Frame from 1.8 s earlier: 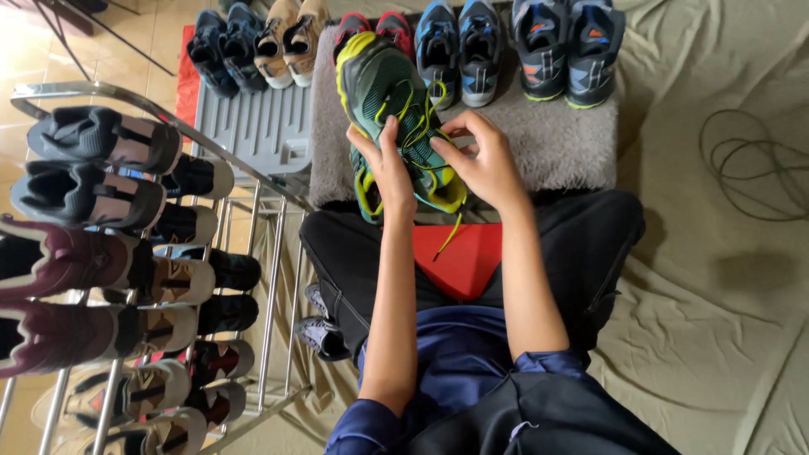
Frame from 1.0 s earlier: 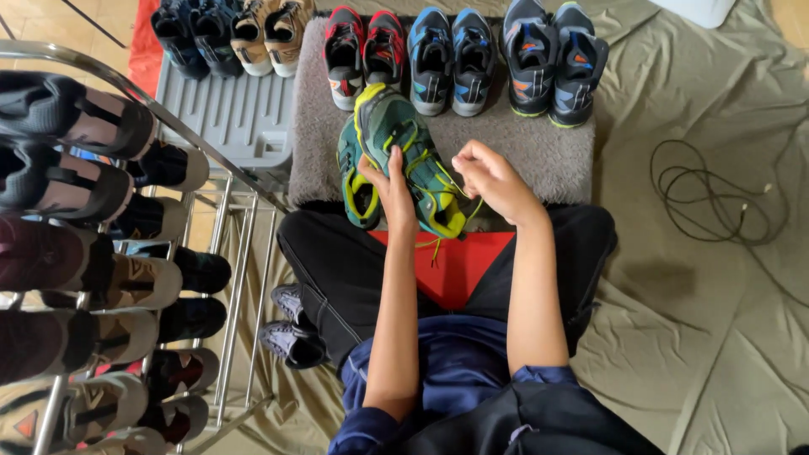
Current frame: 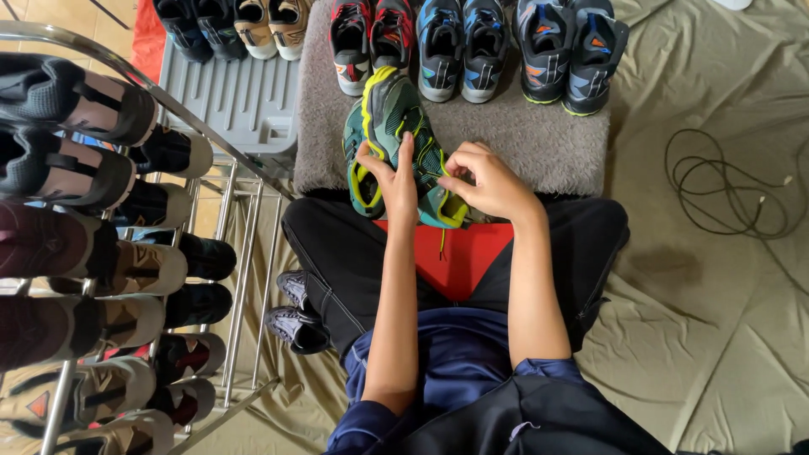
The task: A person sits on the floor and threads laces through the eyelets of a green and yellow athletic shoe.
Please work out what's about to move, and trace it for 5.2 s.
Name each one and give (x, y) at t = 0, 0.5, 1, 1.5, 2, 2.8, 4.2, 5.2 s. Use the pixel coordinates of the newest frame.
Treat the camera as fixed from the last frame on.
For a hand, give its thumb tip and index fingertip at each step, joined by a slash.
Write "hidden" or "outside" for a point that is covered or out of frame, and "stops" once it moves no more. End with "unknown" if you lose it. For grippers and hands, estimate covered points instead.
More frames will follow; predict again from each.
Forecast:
green and yellow athletic shoe: (410, 147) (415, 169) (416, 170) (404, 174) (386, 168) (429, 153) (428, 142) (409, 146)
neon yellow shoelace: (437, 179) (458, 160) (446, 159) (476, 133) (546, 122) (478, 152) (453, 164) (446, 161)
left hand: (409, 131)/(373, 135) (406, 142)/(405, 149) (384, 134)/(407, 142) (381, 121)/(365, 146) (359, 144)/(355, 138) (420, 132)/(406, 129) (444, 139)/(407, 125) (401, 118)/(368, 124)
right hand: (444, 184)/(451, 178) (466, 161)/(467, 160) (476, 152)/(477, 157) (535, 115)/(531, 135) (695, 124)/(693, 103) (480, 124)/(472, 147) (455, 178)/(455, 168) (451, 169)/(452, 161)

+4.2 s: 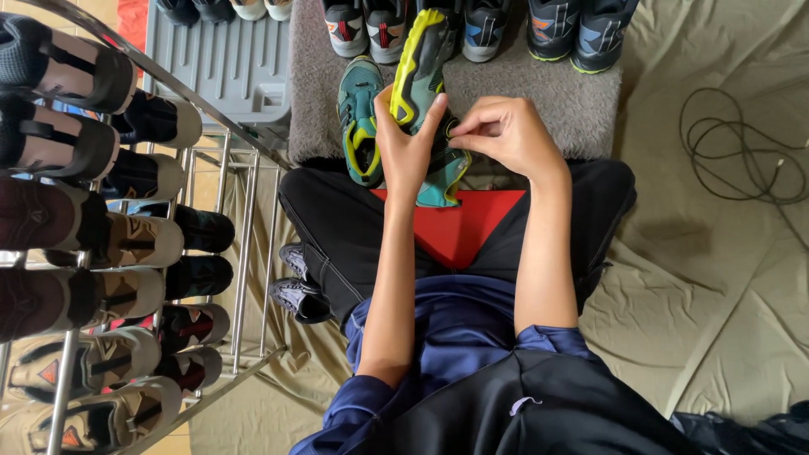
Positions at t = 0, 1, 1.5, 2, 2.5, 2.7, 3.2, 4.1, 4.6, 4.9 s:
green and yellow athletic shoe: (426, 107) (405, 111) (400, 107) (397, 108) (393, 119) (382, 121) (379, 116) (384, 115) (397, 113) (397, 116)
neon yellow shoelace: (453, 131) (445, 128) (425, 123) (432, 124) (426, 125) (438, 118) (466, 151) (457, 142) (411, 122) (417, 124)
left hand: (443, 103)/(404, 88) (397, 80)/(362, 88) (398, 79)/(363, 87) (383, 90)/(360, 90) (379, 71)/(331, 95) (355, 82)/(328, 90) (352, 87)/(327, 89) (356, 79)/(330, 90) (363, 81)/(334, 85) (363, 85)/(336, 89)
right hand: (454, 147)/(454, 135) (450, 136)/(451, 128) (430, 132)/(428, 125) (441, 140)/(442, 127) (437, 134)/(441, 132) (488, 98)/(477, 95) (515, 148)/(508, 139) (491, 147)/(497, 147) (458, 122)/(447, 108) (447, 132)/(447, 125)

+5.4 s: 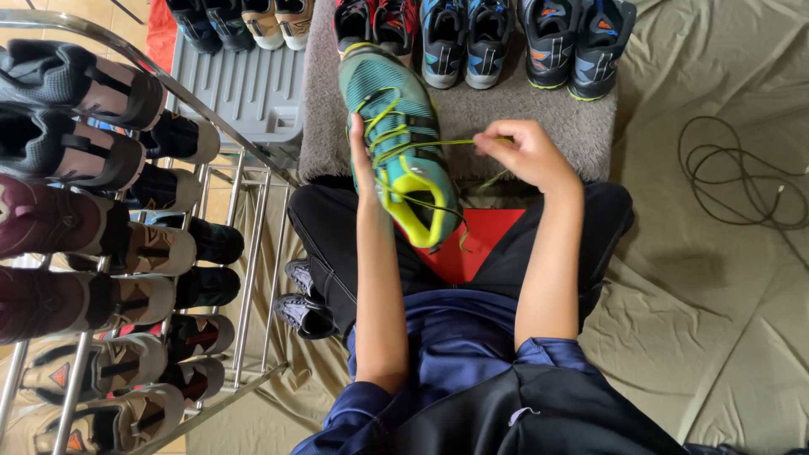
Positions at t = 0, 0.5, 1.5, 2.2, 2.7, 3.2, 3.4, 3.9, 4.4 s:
green and yellow athletic shoe: (399, 144) (372, 160) (429, 142) stops
neon yellow shoelace: (440, 143) (495, 122) (462, 134) (462, 136) (461, 134) (456, 134) stops
left hand: (347, 110)/(386, 109) (329, 125)/(366, 118) (395, 112)/(418, 103) (398, 112)/(418, 105) (400, 113)/(418, 109) (398, 114)/(414, 107) (396, 112)/(410, 107) (398, 110)/(420, 102) (394, 111)/(412, 100)
right hand: (480, 139)/(481, 148) (638, 110)/(631, 107) (467, 127)/(472, 115) (461, 133)/(468, 125) (460, 140)/(463, 131) (457, 144)/(459, 139) (467, 143)/(460, 137) (472, 163)/(460, 137) (463, 161)/(454, 151)

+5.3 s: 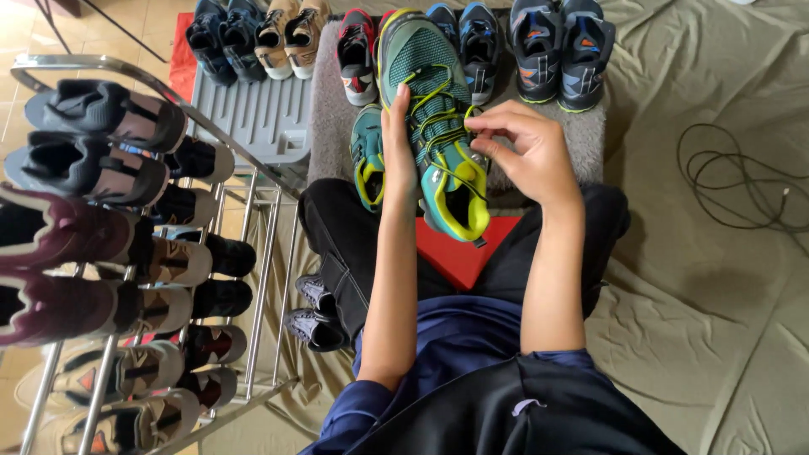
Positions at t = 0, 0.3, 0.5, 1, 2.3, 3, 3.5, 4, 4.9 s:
green and yellow athletic shoe: (432, 124) (428, 128) (429, 132) (429, 145) (407, 147) (374, 152) (388, 150) (410, 148) (405, 169)
neon yellow shoelace: (463, 124) (456, 129) (457, 138) (453, 144) (437, 153) (397, 157) (426, 158) (457, 152) (470, 131)
left hand: (411, 76)/(404, 79) (392, 102)/(405, 93) (400, 103)/(412, 98) (408, 92)/(382, 113) (380, 142)/(373, 133) (346, 138)/(317, 149) (363, 141)/(353, 148) (384, 108)/(357, 127) (366, 109)/(361, 149)
right hand: (467, 140)/(467, 127) (472, 151)/(461, 141) (464, 154)/(463, 152) (461, 152)/(461, 153) (456, 152)/(455, 152) (439, 153)/(443, 139) (431, 173)/(442, 158) (446, 156)/(453, 162) (526, 109)/(511, 130)

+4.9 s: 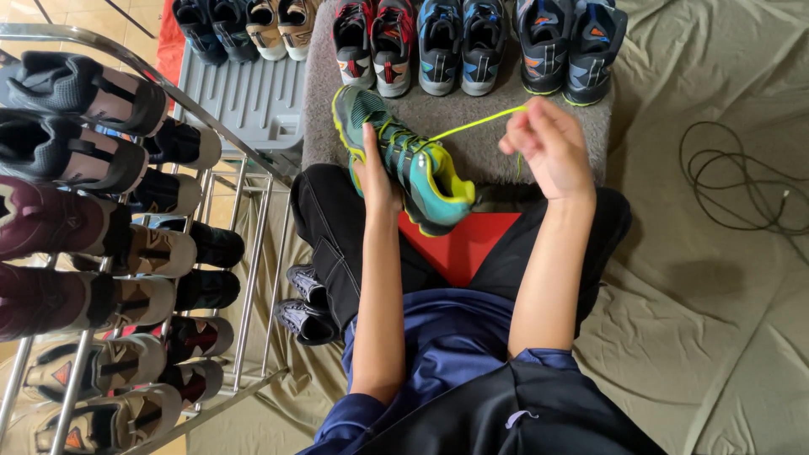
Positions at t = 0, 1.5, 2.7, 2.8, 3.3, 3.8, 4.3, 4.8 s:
green and yellow athletic shoe: (404, 161) (410, 134) (406, 144) (403, 144) (380, 143) (382, 141) (378, 139) (388, 142)
neon yellow shoelace: (475, 124) (455, 130) (435, 158) (434, 156) (471, 152) (421, 144) (418, 147) (440, 181)
left hand: (367, 95)/(359, 136) (401, 113)/(371, 131) (390, 113)/(367, 134) (386, 114)/(364, 135) (351, 126)/(347, 136) (352, 117)/(345, 139) (348, 114)/(343, 137) (354, 114)/(351, 134)
right hand: (535, 103)/(518, 125) (448, 134)/(454, 131) (457, 182)/(443, 169) (447, 179)/(439, 165) (556, 107)/(566, 75) (451, 165)/(447, 152) (435, 167)/(437, 153) (455, 199)/(458, 196)

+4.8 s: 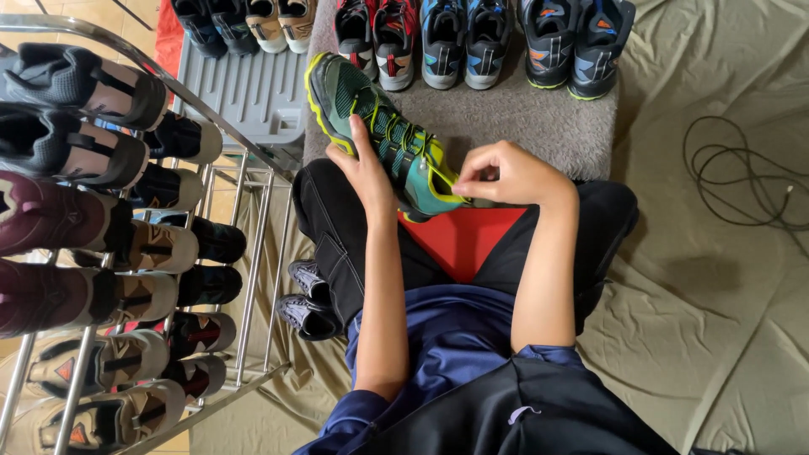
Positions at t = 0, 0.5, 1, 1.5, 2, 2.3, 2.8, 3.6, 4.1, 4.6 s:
green and yellow athletic shoe: (389, 138) (397, 138) (406, 149) (386, 163) (408, 150) (414, 148) (414, 147) (417, 147) (418, 145) (407, 146)
neon yellow shoelace: (442, 177) (433, 150) (446, 148) (490, 123) (483, 133) (452, 131) (454, 133) (442, 136) (436, 142) (434, 144)
left hand: (355, 110)/(352, 130) (356, 108)/(352, 121) (352, 111)/(394, 112) (340, 130)/(369, 124) (360, 123)/(387, 113) (370, 120)/(402, 110) (371, 119)/(398, 108) (379, 120)/(402, 108) (378, 96)/(390, 110) (356, 101)/(390, 107)
right hand: (459, 195)/(462, 192) (458, 153)/(455, 147) (461, 144)/(463, 152) (613, 103)/(603, 110) (505, 110)/(497, 102) (456, 125)/(455, 121) (458, 125)/(455, 115) (446, 148)/(449, 129) (444, 141)/(443, 125) (444, 162)/(441, 149)

